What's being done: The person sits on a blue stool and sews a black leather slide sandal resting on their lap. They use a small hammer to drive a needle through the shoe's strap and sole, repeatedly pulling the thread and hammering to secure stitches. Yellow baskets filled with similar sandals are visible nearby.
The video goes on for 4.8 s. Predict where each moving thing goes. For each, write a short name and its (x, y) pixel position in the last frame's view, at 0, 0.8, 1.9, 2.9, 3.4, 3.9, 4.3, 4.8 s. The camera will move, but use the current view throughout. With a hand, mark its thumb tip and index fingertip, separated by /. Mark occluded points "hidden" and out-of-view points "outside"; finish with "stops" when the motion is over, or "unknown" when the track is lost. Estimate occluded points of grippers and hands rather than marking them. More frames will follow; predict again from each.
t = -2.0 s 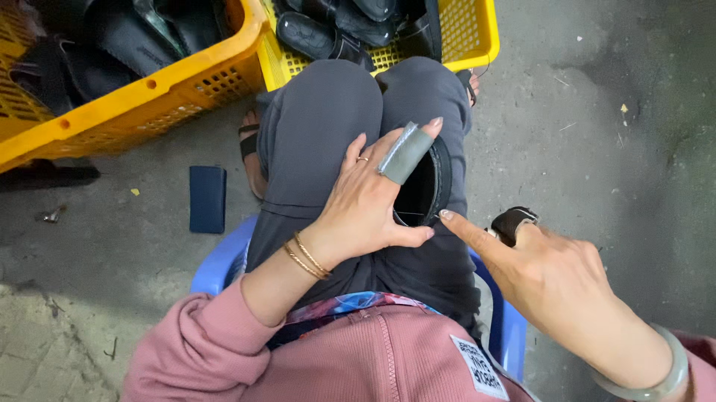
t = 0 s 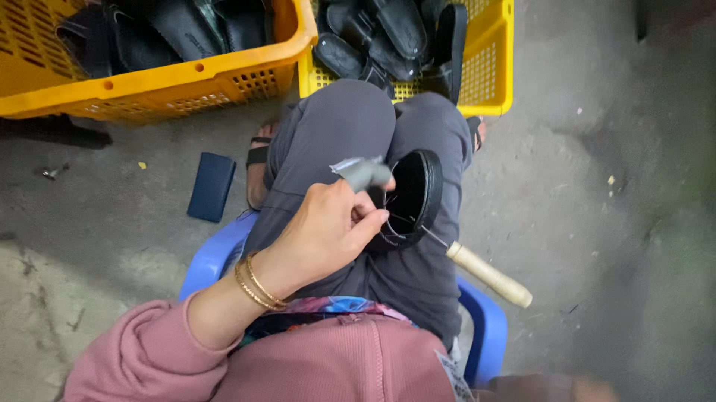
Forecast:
black leather slide sandal: (407, 201) (418, 189) (411, 195) (411, 195) (411, 195) (411, 195) (411, 195) (412, 189)
wooden-handled sewing awl: (470, 264) (493, 269) (472, 263) (470, 251) (532, 269) (601, 255) (479, 244) (480, 240)
thin black sewing thread: (390, 214) (436, 233) (401, 210) (401, 219) (395, 180) (501, 260) (336, 202) (402, 213)
left hand: (384, 217)/(391, 191) (417, 236)/(449, 210) (374, 245)/(371, 241) (369, 205)/(360, 177) (318, 10)/(345, 26) (428, 246)/(396, 226) (176, 134)/(142, 139) (415, 248)/(422, 136)

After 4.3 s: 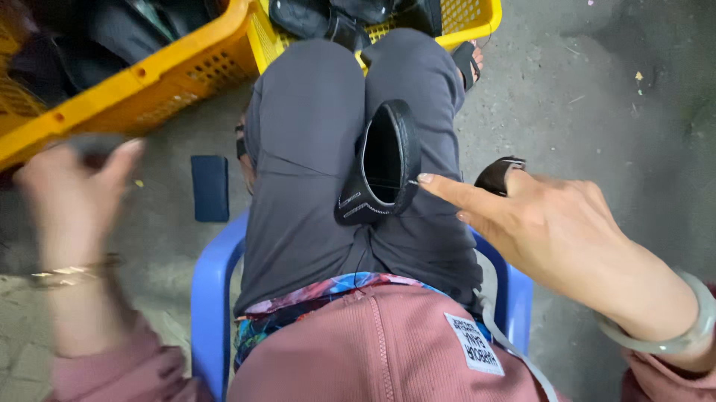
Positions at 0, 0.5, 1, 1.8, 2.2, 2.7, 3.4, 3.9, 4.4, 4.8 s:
black leather slide sandal: (383, 163) (390, 149) (395, 150) (401, 151) (397, 152) (402, 155) (385, 163) stops
wooden-handled sewing awl: (475, 195) (476, 190) (480, 194) (463, 196) (461, 192) (508, 196) (504, 194) (448, 247) (627, 137) (495, 201)
thin black sewing thread: (324, 174) (384, 179) (384, 179) (403, 185) (394, 183) (437, 167) (375, 156) (399, 172) (459, 155) (376, 149)
left hand: (133, 143)/(100, 158) (408, 212)/(387, 84) (413, 204)/(393, 88) (400, 188)/(376, 171) (388, 182)/(384, 190) (407, 192)/(435, 148) (269, 97)/(271, 87) (459, 314)/(476, 297) (310, 203)/(337, 227) outside
right hand: (471, 214)/(435, 178) (470, 212)/(435, 178) (493, 206)/(437, 177) (441, 206)/(431, 155) (442, 199)/(432, 160) (515, 220)/(481, 172) (466, 222)/(486, 185) (444, 251)/(400, 215) (588, 124)/(576, 100) (495, 174)/(496, 215)

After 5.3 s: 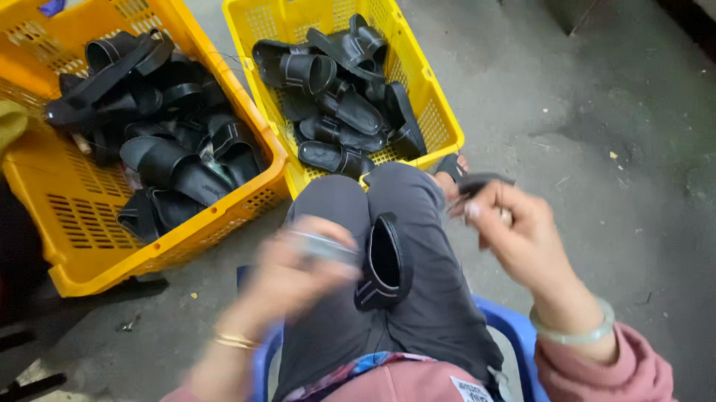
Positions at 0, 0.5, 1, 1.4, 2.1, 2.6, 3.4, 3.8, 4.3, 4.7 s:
black leather slide sandal: (384, 264) (393, 273) (390, 276) (392, 264) (386, 252) (389, 244) (387, 244) (389, 248) (390, 244) (391, 242)
wooden-handled sewing awl: (501, 214) (428, 237) (422, 240) (422, 225) (426, 273) (457, 264) (456, 262) (442, 266) stops
thin black sewing thread: (420, 232) (311, 279) (375, 286) (317, 287) (349, 279) (388, 268) (388, 268) (388, 268) (391, 260) (392, 255)
left hand: (340, 272)/(335, 251) (158, 287)/(148, 296) (352, 292)/(344, 277) (151, 324)/(131, 339) (363, 272)/(361, 239) (414, 285)/(377, 206) (416, 285)/(384, 210) (420, 284)/(387, 211) (387, 262)/(372, 277) (389, 261)/(391, 242)
right hand: (466, 209)/(469, 228) (409, 237)/(403, 217) (394, 243)/(389, 223) (394, 227)/(393, 205) (393, 278)/(377, 262) (450, 280)/(417, 252) (460, 273)/(420, 257) (443, 272)/(401, 247) (438, 268)/(415, 241) (432, 268)/(415, 241)

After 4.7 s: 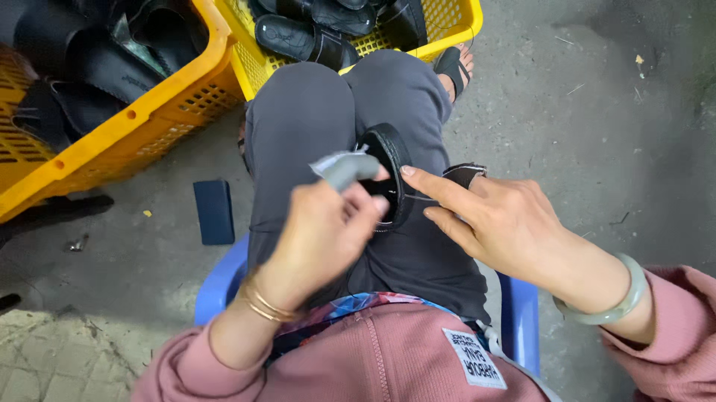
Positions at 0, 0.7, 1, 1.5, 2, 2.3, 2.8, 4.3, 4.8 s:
wooden-handled sewing awl: (450, 203) (565, 239) (520, 245) (475, 223) (459, 218) (452, 256) hidden (462, 194) (461, 194)
thin black sewing thread: (383, 194) (438, 205) (374, 192) (410, 202) (381, 191) (412, 185) (459, 176) (327, 201) (327, 201)
left hand: (379, 206)/(383, 180) (395, 204)/(415, 170) (287, 153)/(270, 171) (367, 214)/(366, 162) (358, 211)/(360, 162) (392, 245)/(389, 230) (307, 258)/(273, 273) (216, 186)/(190, 149) (396, 212)/(365, 117)
right hand: (433, 211)/(415, 176) (590, 253)/(521, 222) (497, 257)/(473, 244) (462, 198)/(452, 208) (416, 226)/(429, 214) (433, 221)/(398, 209) unknown

